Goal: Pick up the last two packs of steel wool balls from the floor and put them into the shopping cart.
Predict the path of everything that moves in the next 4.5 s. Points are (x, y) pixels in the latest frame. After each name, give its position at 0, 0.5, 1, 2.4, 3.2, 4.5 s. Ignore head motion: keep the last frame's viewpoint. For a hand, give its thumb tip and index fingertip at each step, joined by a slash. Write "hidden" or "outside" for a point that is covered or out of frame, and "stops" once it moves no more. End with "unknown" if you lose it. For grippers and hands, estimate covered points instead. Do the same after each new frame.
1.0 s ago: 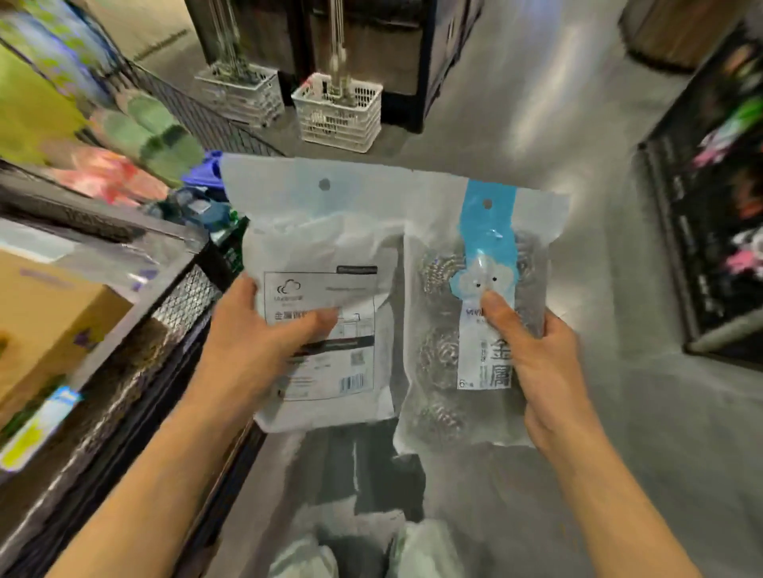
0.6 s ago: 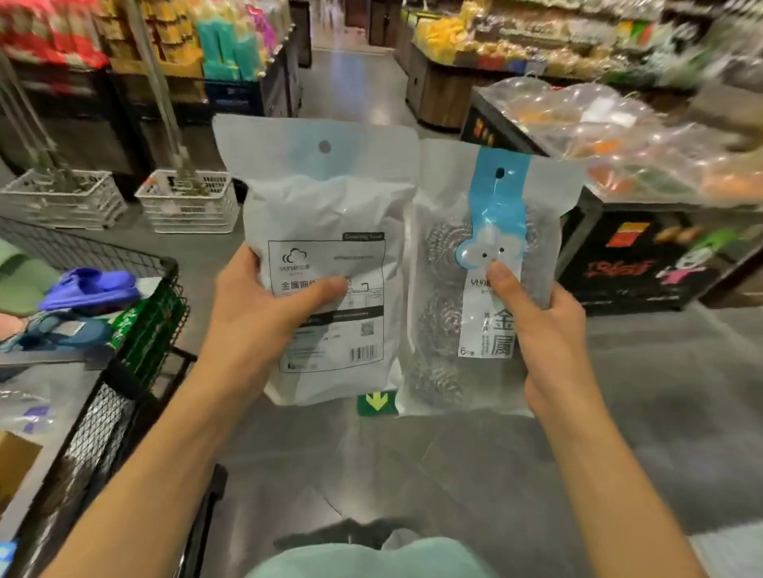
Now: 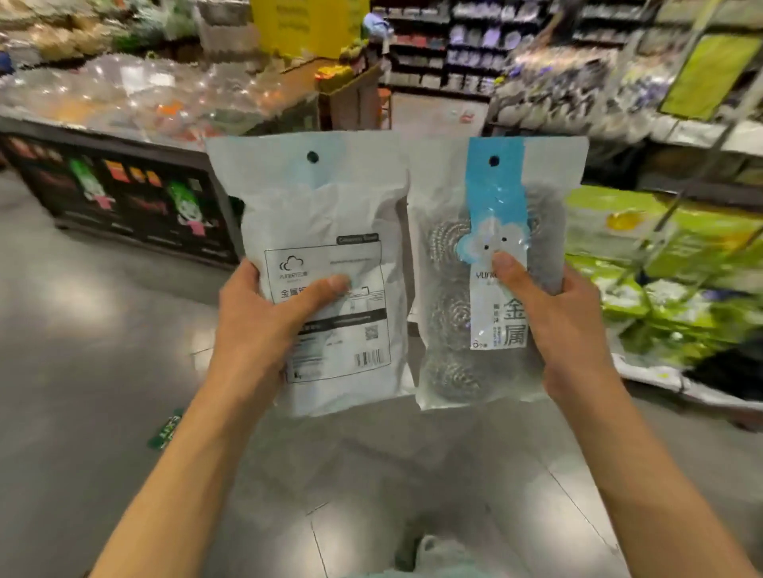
white steel wool pack with black-printed label: (322, 274) outside outside hidden hidden hidden
clear steel wool pack with blue stripe: (491, 272) outside outside hidden hidden hidden
left hand: (349, 289)/(312, 260) outside outside unknown
right hand: (496, 259)/(502, 253) outside outside unknown

